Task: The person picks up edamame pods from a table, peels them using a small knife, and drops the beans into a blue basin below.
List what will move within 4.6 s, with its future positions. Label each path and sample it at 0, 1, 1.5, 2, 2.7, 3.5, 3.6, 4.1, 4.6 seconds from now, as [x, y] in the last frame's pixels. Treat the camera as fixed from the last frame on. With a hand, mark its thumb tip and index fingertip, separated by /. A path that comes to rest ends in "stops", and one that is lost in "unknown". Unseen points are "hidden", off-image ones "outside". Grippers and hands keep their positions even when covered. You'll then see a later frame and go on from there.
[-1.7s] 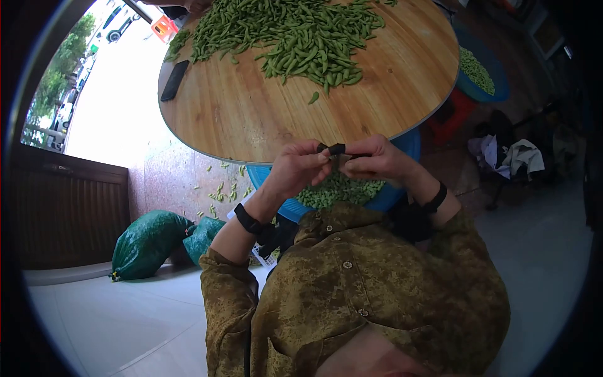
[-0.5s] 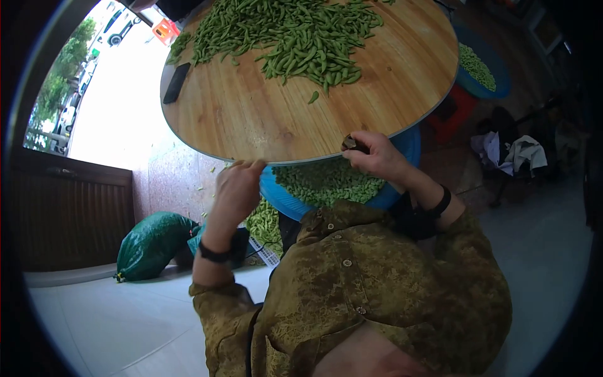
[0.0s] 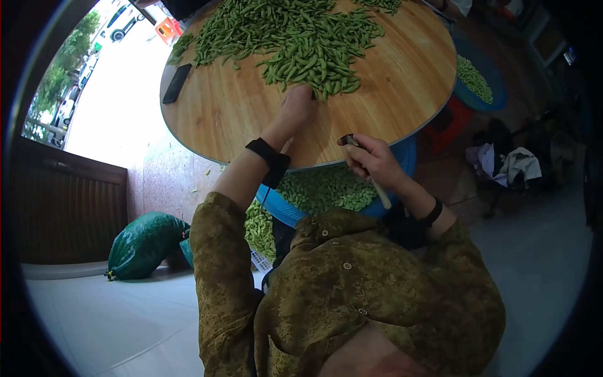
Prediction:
small knife with cream handle: [368, 172] [380, 170] [363, 178] [361, 180] [364, 186] [346, 150] [343, 150] [326, 153] [329, 160]
green edamame pod: hidden hidden [335, 134] [332, 139] [331, 141] [317, 143] [314, 144] [308, 155] [314, 166]
left hand: [315, 100]/[309, 96] [320, 92]/[307, 89] [327, 139]/[327, 142] [326, 142]/[327, 142] [327, 147]/[327, 146] [312, 148]/[308, 149] [309, 147]/[306, 147] [300, 161]/[300, 160] [309, 176]/[299, 167]
right hand: [348, 150]/[341, 150] [367, 139]/[355, 136] [346, 140]/[331, 136] [343, 151]/[326, 138] [347, 143]/[330, 138] [326, 143]/[328, 134] [318, 149]/[322, 138] [317, 152]/[321, 144] [323, 161]/[325, 153]

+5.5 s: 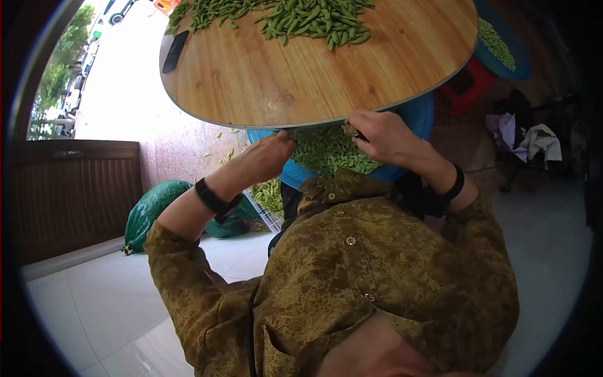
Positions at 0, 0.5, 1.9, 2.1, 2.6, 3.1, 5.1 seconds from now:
small knife with cream handle: [363, 138] [370, 135] [381, 137] [382, 135] [383, 135] hidden hidden
left hand: [277, 157]/[281, 158] [279, 149]/[284, 144] [319, 158]/[323, 153] [297, 160]/[302, 155] [275, 152]/[283, 148] [283, 141]/[290, 123] [276, 152]/[279, 149]
right hand: [357, 143]/[357, 127] [363, 139]/[365, 124] [374, 142]/[383, 134] stops

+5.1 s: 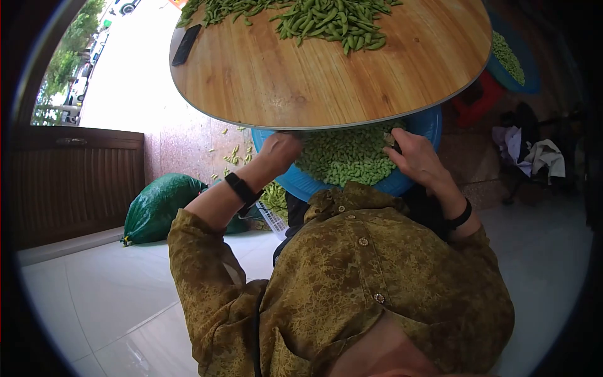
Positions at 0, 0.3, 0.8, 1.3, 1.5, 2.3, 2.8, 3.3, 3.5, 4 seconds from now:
small knife with cream handle: hidden [412, 136] [427, 153] [371, 202] [387, 193] [449, 156] [417, 145] [379, 145] [378, 149] [379, 156]
green edamame pod: hidden hidden hidden hidden hidden hidden hidden [341, 91] [346, 101] [346, 106]
left hand: [284, 153]/[288, 151] [289, 148]/[294, 146] [255, 164]/[259, 152] [338, 221]/[339, 216] [322, 220]/[332, 220] [138, 99]/[135, 98] [350, 50]/[342, 45] [332, 102]/[334, 103] [337, 112]/[342, 111] [336, 119]/[340, 113]

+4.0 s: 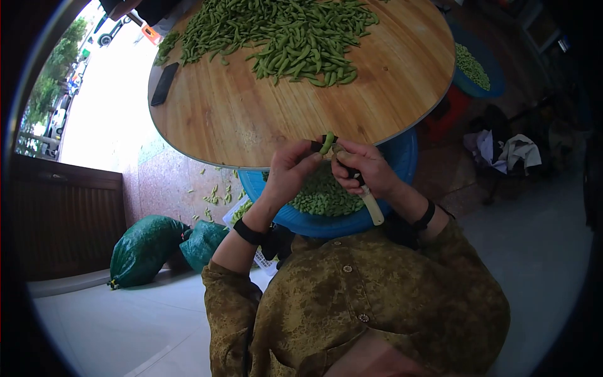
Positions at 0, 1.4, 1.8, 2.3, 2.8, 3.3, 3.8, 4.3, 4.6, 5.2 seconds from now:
small knife with cream handle: [362, 186] [373, 182] [353, 167] [339, 177] [340, 177] [355, 162] [347, 171] [354, 187] stops
green edamame pod: [327, 143] [340, 154] [345, 169] [333, 181] [327, 182] hidden hidden hidden hidden hidden
green edamame pod: hidden hidden hidden hidden hidden hidden [315, 105] [315, 146] [318, 149] [323, 150]
left hand: [318, 156]/[321, 150] [331, 158]/[335, 169] [338, 173]/[340, 182] [330, 183]/[335, 180] [314, 190]/[309, 187] [304, 95]/[311, 86] [314, 113]/[310, 115] [307, 152]/[310, 153] [312, 154]/[316, 148] [314, 155]/[317, 154]
right hand: [341, 154]/[320, 142] [345, 166]/[346, 162] [345, 175]/[350, 161] [342, 184]/[343, 170] [337, 185]/[340, 173] [337, 170]/[340, 165] [336, 180]/[328, 168] [333, 161]/[321, 161] [334, 163]/[315, 150] [337, 162]/[318, 149]

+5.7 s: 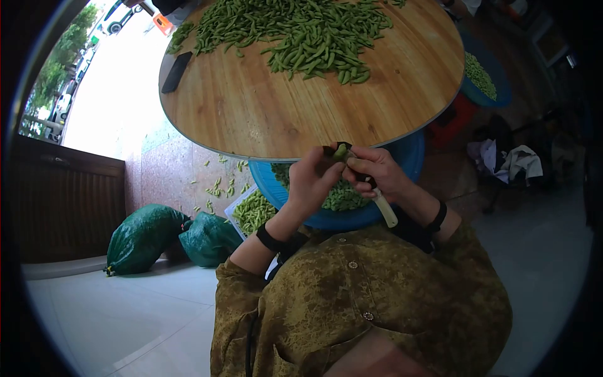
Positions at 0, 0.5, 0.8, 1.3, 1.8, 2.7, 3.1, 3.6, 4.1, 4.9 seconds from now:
small knife with cream handle: [373, 189] [377, 184] [370, 167] [364, 168] [370, 172] [375, 166] [372, 167] [377, 177] [374, 182] [385, 186]
green edamame pod: [339, 152] [347, 149] [351, 158] [323, 181] hidden hidden hidden hidden hidden hidden
green edamame pod: hidden hidden hidden hidden hidden [328, 98] [343, 122] [341, 131] [337, 139] [348, 144]
left hand: [335, 161]/[332, 160] [340, 156]/[337, 163] [348, 168]/[344, 172] [311, 194]/[311, 187] [346, 80]/[342, 76] [329, 102]/[322, 96] [338, 127]/[330, 119] [341, 143]/[335, 134] [336, 151]/[332, 152] [339, 155]/[337, 152]
right hand: [352, 162]/[344, 166] [357, 170]/[354, 167] [358, 165]/[363, 149] [359, 174]/[363, 162] [360, 178]/[365, 166] [361, 137]/[356, 138] [356, 134]/[347, 133] [359, 147]/[352, 149] [355, 153]/[345, 154] [364, 156]/[344, 147]

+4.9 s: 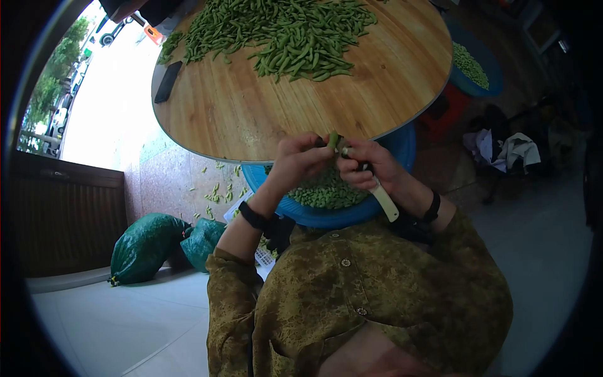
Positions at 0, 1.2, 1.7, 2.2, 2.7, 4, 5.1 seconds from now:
small knife with cream handle: [372, 182] [347, 153] [358, 172] [366, 181] [365, 187] [358, 175] [380, 169]
green edamame pod: [333, 142] [334, 157] [309, 157] [321, 154] [323, 157] [332, 167] hidden
left hand: [325, 153]/[323, 151] [330, 167]/[330, 171] [321, 161]/[320, 147] [315, 162]/[315, 154] [320, 165]/[317, 160] [324, 166]/[324, 167] [301, 67]/[297, 67]
right hand: [350, 152]/[329, 146] [337, 158]/[343, 146] [335, 157]/[339, 153] [339, 173]/[334, 164] [338, 177]/[327, 167] [340, 181]/[334, 170] [359, 149]/[349, 144]

